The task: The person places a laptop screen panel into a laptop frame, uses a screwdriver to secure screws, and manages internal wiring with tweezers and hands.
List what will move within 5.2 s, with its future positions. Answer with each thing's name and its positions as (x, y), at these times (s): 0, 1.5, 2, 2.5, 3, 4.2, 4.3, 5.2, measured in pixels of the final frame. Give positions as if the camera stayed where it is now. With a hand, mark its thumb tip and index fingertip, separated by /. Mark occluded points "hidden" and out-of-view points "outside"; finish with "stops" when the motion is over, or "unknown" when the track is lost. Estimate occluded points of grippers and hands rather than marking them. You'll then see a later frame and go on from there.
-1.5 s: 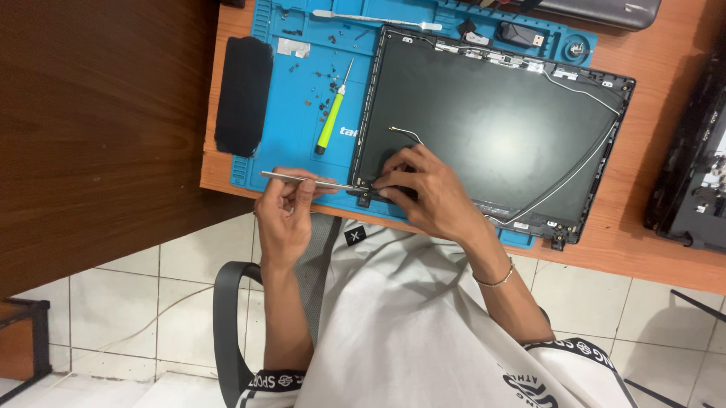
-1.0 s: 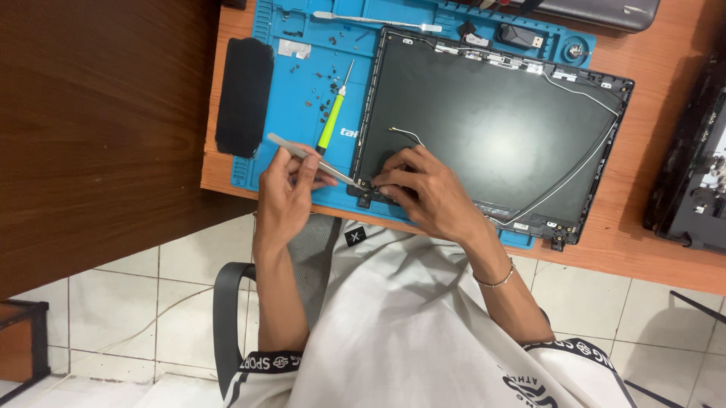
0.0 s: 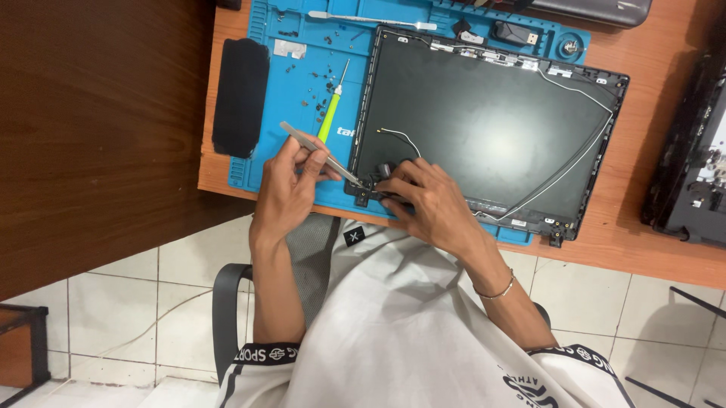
metal tweezers: (320, 153) (327, 145) (434, 124) (576, 73) (642, 11) (647, 4) (648, 10) (619, 10)
black laptop screen panel in its lid frame: (487, 131) (487, 131) (487, 131) (487, 131) (487, 131) (487, 131) (487, 131) (506, 148)
left hand: (323, 148)/(328, 149) (330, 141)/(331, 140) (460, 127)/(455, 122) (609, 92)/(610, 78) (688, 6)/outside (684, 2)/outside (687, 4)/outside (402, 71)/(392, 56)
right hand: (386, 205)/(381, 191) (411, 180)/(410, 173) (511, 160)/(514, 147) (609, 129)/(621, 110) (626, 75)/(644, 57) (625, 67)/(649, 42) (627, 68)/(649, 40) (647, 117)/(691, 90)

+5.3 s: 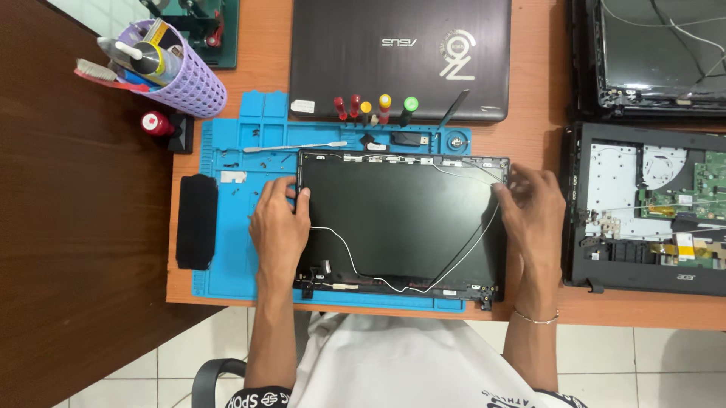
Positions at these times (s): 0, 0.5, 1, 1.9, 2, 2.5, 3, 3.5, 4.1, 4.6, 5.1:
black laptop screen panel in its lid frame: (402, 223) (397, 230) (384, 230) stops
thin metal spudger: (295, 147) (295, 147) (296, 155) (313, 148) (314, 146) (313, 145) (302, 138) (302, 145) (304, 146) stops
left hand: (306, 192)/(295, 183) (289, 187)/(288, 183) (271, 163)/(273, 156) (285, 147)/(284, 145) (285, 146)/(286, 144) (285, 145)/(284, 142) (301, 155)/(303, 150) (333, 150)/(334, 145) (316, 151)/(327, 146) (308, 157)/(322, 148) (304, 156)/(319, 148)
right hand: (497, 187)/(514, 166) (489, 195)/(506, 174) (419, 183)/(430, 155) (390, 180)/(399, 156) (390, 179)/(398, 155) (390, 180)/(399, 156) (389, 178)/(396, 155) (382, 178)/(388, 155) (376, 178)/(381, 155) (355, 167)/(357, 149) (339, 155)/(342, 149)

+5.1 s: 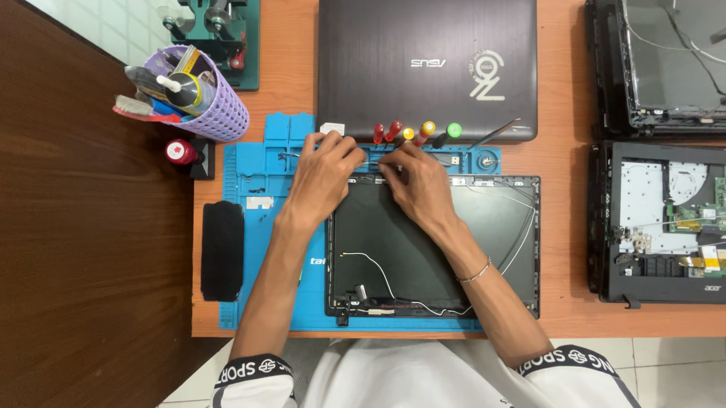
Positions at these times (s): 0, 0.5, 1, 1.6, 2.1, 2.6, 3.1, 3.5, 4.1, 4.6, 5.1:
thin metal spudger: (334, 159) (304, 155) (298, 165) (336, 158) (340, 155) (343, 154) (343, 153) (345, 153) (347, 154) (346, 155) (345, 163)
left hand: (343, 168)/(360, 160) (309, 167)/(319, 152) (317, 163)/(324, 155) (348, 162)/(363, 158) (363, 158)/(366, 156) (285, 151)/(295, 139) (285, 148)/(288, 146) (292, 151)/(293, 150) (293, 153)/(296, 152) (295, 157)/(295, 153) (307, 182)/(299, 186)
right hand: (381, 168)/(383, 161) (368, 167)/(370, 161) (377, 172)/(379, 165) (406, 177)/(411, 171) (407, 179)/(411, 173) (389, 174)/(387, 164) (384, 176)/(383, 162) (387, 172)/(387, 164) (386, 172)/(388, 163) (389, 174)/(390, 162) (428, 184)/(430, 182)

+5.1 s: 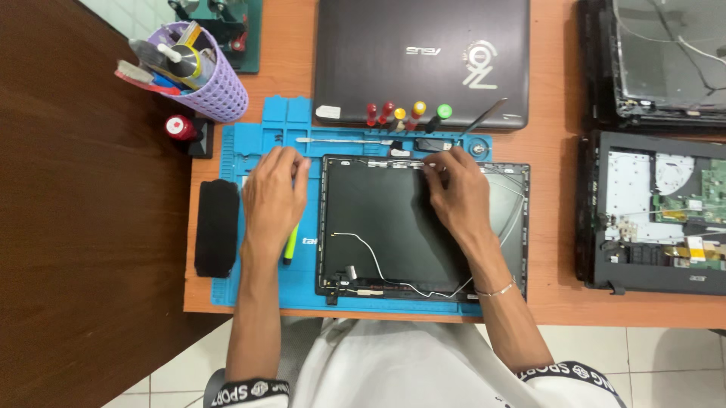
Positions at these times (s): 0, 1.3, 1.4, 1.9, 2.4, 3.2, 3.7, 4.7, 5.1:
white antenna wire: (506, 233) (506, 233) (506, 233) (506, 233) (506, 233) (506, 233) (505, 265) (494, 270) (493, 268)
left hand: (307, 163)/(299, 168) (324, 186)/(313, 167) (323, 187)/(313, 169) (290, 234)/(279, 233) (300, 245)/(290, 245) (361, 216)/(358, 217) (404, 194)/(396, 163) (384, 201)/(388, 168) (398, 199)/(398, 168)
right hand: (425, 167)/(428, 166) (513, 199)/(528, 178) (512, 199)/(526, 177) (456, 203)/(464, 178) (402, 210)/(405, 186) (486, 193)/(493, 172) (477, 179)/(482, 171) (456, 179)/(461, 176) (458, 177)/(463, 174)

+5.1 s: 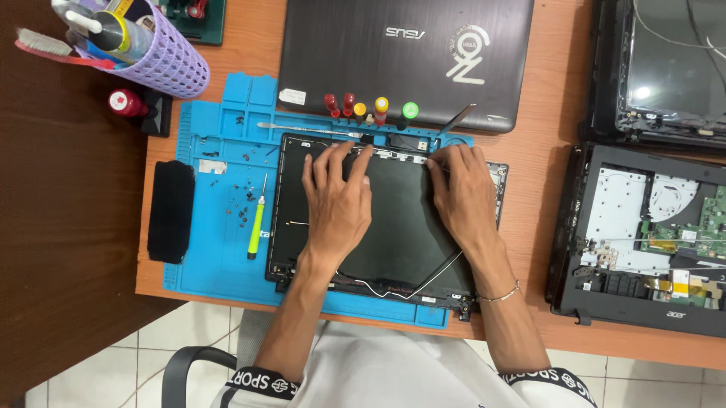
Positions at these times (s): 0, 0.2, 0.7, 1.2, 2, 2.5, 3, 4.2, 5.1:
white antenna wire: (444, 270) (444, 269) (445, 265) (448, 265) (450, 262) (451, 261) (456, 262) (478, 241) (473, 243)
left hand: (366, 183)/(368, 149) (370, 181)/(375, 149) (386, 187)/(395, 155) (396, 188)/(406, 158) (408, 196)/(411, 161) (406, 192)/(410, 159) (410, 196)/(425, 161) (431, 200)/(444, 164) (436, 201)/(451, 167)
right hand: (431, 164)/(437, 162) (432, 167)/(435, 162) (432, 168)/(436, 165) (434, 167)/(439, 164) (436, 172)/(439, 166) (438, 168)/(441, 163) (442, 175)/(443, 165) (484, 178)/(485, 167) (475, 173)/(477, 165)

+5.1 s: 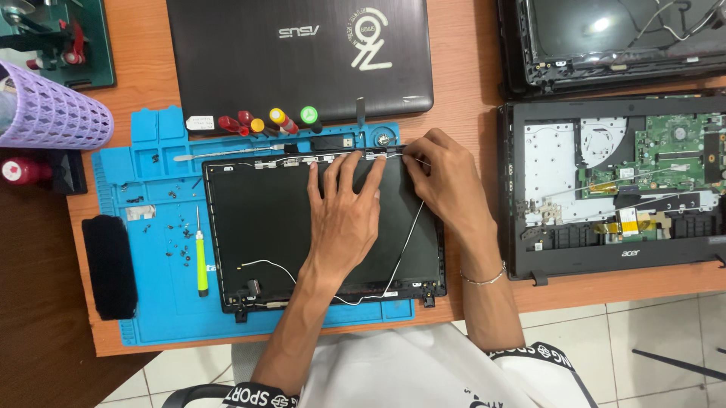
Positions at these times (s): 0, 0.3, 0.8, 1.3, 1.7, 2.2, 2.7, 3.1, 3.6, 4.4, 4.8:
white antenna wire: (408, 238) (407, 236) (414, 238) (418, 228) (418, 227) (420, 225) (423, 225) (424, 224) (422, 226) (420, 232) (419, 235)
left hand: (377, 197)/(381, 159) (377, 198)/(383, 159) (382, 196)/(384, 158) (390, 196)/(394, 159) (392, 196)/(395, 157) (392, 197)/(397, 157) (394, 195)/(391, 157) (396, 194)/(391, 154) (398, 193)/(396, 153) (400, 191)/(402, 152) (400, 189)/(403, 154)
right hand: (408, 160)/(407, 150) (405, 152)/(407, 146) (420, 167)/(419, 156) (432, 158)/(434, 151) (432, 163)/(435, 156) (437, 159)/(442, 155) (439, 159)/(444, 154) (442, 151)/(452, 150) (437, 153)/(446, 151) (434, 158)/(426, 154) (432, 162)/(425, 157)

